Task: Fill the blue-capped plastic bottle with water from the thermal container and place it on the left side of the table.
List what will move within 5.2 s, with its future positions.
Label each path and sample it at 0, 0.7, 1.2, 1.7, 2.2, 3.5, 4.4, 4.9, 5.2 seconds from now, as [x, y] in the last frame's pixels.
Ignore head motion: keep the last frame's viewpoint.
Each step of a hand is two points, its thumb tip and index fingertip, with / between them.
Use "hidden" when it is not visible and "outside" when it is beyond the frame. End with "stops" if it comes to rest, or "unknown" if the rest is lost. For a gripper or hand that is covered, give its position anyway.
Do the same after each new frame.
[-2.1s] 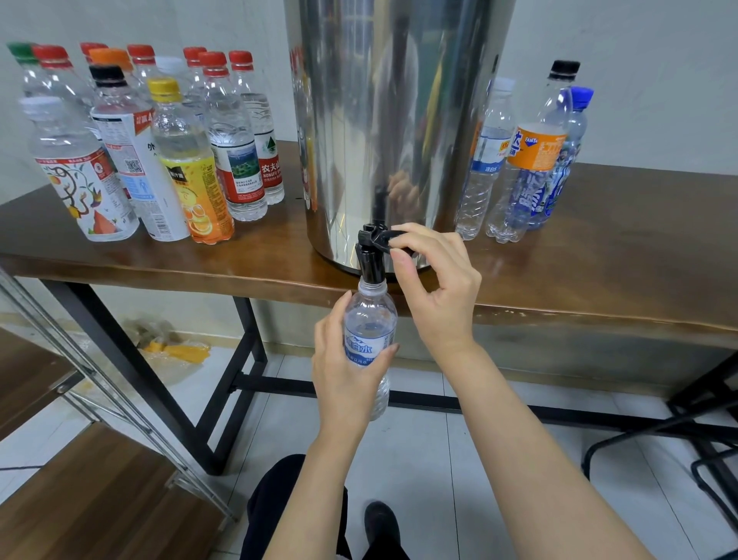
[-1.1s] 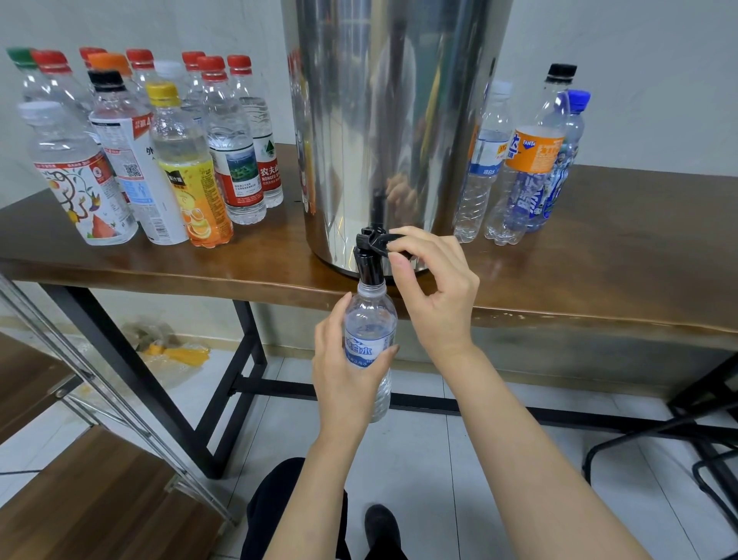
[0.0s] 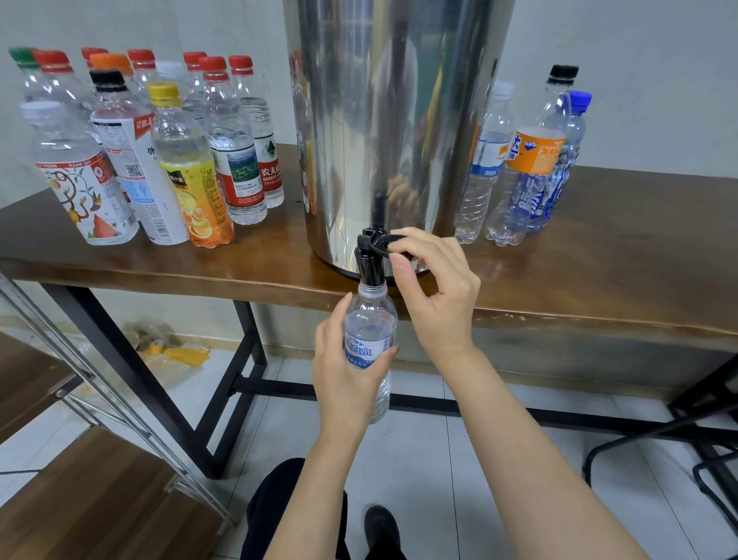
clear water bottle with blue-white label: [369, 344] [369, 344] [369, 344] [369, 344] [369, 344] [369, 345] [367, 344] [377, 360] [399, 368]
black dispenser tap lever: [387, 244] [387, 243] [387, 243] [387, 243] [387, 243] [385, 249] [362, 216] stops
left hand: [396, 350]/[354, 295] [395, 350]/[353, 295] [395, 349]/[353, 295] [395, 351]/[353, 297] [395, 351]/[353, 296] [394, 351]/[354, 296] [393, 351]/[354, 295] [400, 369]/[366, 310] [420, 379]/[389, 313]
right hand: [401, 246]/[392, 247] [401, 247]/[391, 246] [401, 247]/[392, 247] [403, 247]/[391, 247] [402, 247]/[393, 247] [399, 251]/[391, 249] [382, 218]/[389, 186] [446, 286]/[437, 271] [455, 284]/[440, 266]

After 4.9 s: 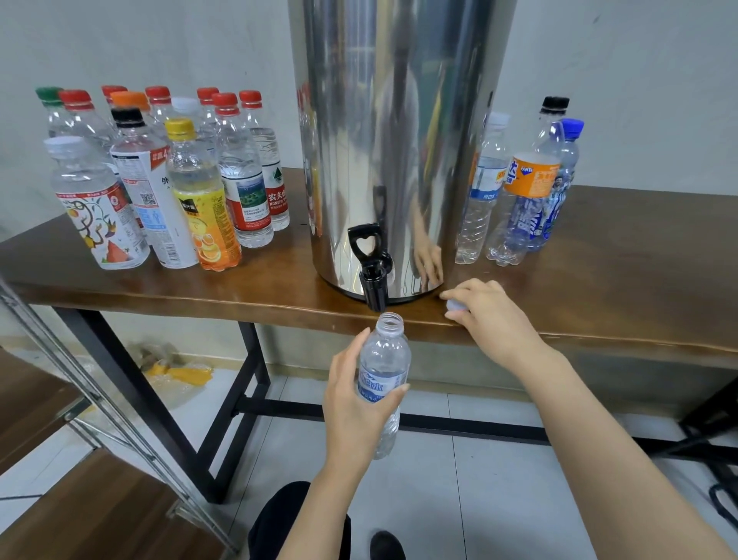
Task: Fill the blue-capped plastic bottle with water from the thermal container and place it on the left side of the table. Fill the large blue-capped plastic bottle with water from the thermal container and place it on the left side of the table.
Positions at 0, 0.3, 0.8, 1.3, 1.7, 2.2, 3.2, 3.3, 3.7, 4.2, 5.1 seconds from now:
clear water bottle with blue-white label: [383, 381] [404, 390] [425, 397] [419, 399] [397, 399] [241, 231] [255, 192] stops
white bottle cap: [457, 306] [461, 299] [450, 322] [440, 329] [412, 330] [218, 129] [242, 116] stops
left hand: [406, 389]/[371, 332] [425, 400]/[393, 335] [450, 406]/[418, 331] [445, 407]/[410, 332] [424, 406]/[388, 330] [273, 217]/[191, 150] [258, 271]/[271, 211] [260, 264]/[271, 203] [284, 253]/[276, 212] [357, 181]/[361, 156] [524, 264]/[508, 252]
right hand: [449, 307]/[440, 291] [458, 305]/[443, 288] [451, 327]/[422, 312] [434, 332]/[415, 299] [392, 328]/[392, 287] [344, 257]/[347, 217] [350, 250]/[344, 213] [350, 250]/[343, 213] [349, 251]/[343, 211] [457, 278]/[458, 240] [568, 252]/[593, 223]

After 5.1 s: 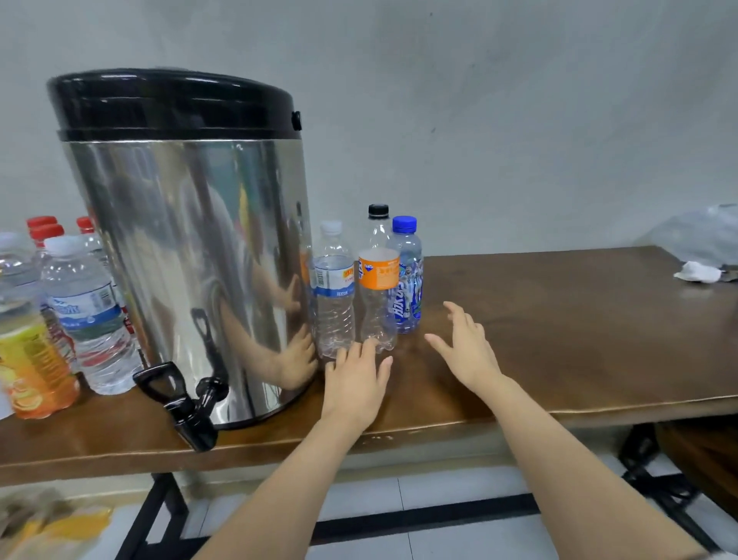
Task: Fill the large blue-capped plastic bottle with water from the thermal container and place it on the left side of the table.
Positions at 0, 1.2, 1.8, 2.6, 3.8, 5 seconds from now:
blue drink bottle with lime label: [405, 277] [432, 293] [338, 388] outside [191, 538] [191, 535]
blue bottle cap: [404, 224] [437, 237] [323, 299] [217, 485] [313, 417] hidden
black dispenser tap lever: [163, 384] [163, 384] [163, 384] [163, 384] [163, 384] [181, 423]
left hand: [387, 353]/[375, 341] [393, 354]/[374, 348] [378, 400]/[331, 341] outside/[236, 492] [245, 519]/[201, 465] [245, 509]/[189, 452]
right hand: [429, 333]/[447, 302] [419, 321]/[445, 290] [350, 439]/[354, 370] [207, 478]/[239, 459] [305, 420]/[320, 382] [156, 445]/[198, 425]

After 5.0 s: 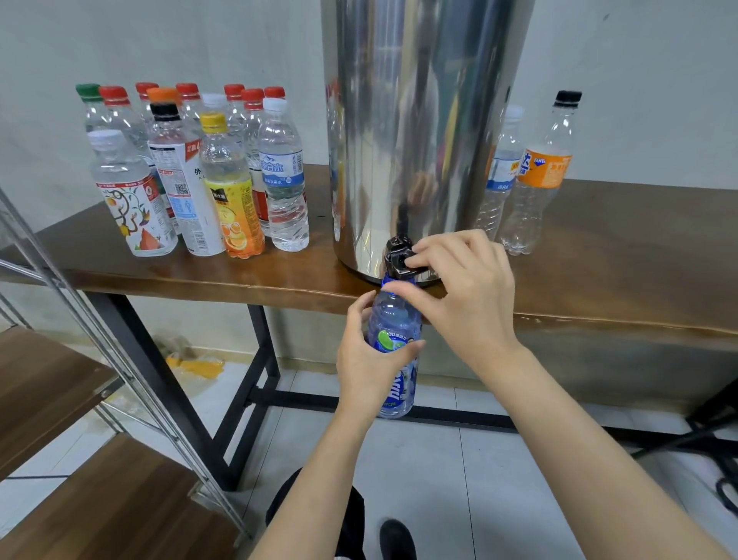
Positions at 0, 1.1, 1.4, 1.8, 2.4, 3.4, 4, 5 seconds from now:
black dispenser tap lever: [408, 259] [416, 245] stops
right hand: [392, 271]/[417, 264] [431, 249]/[425, 249] stops

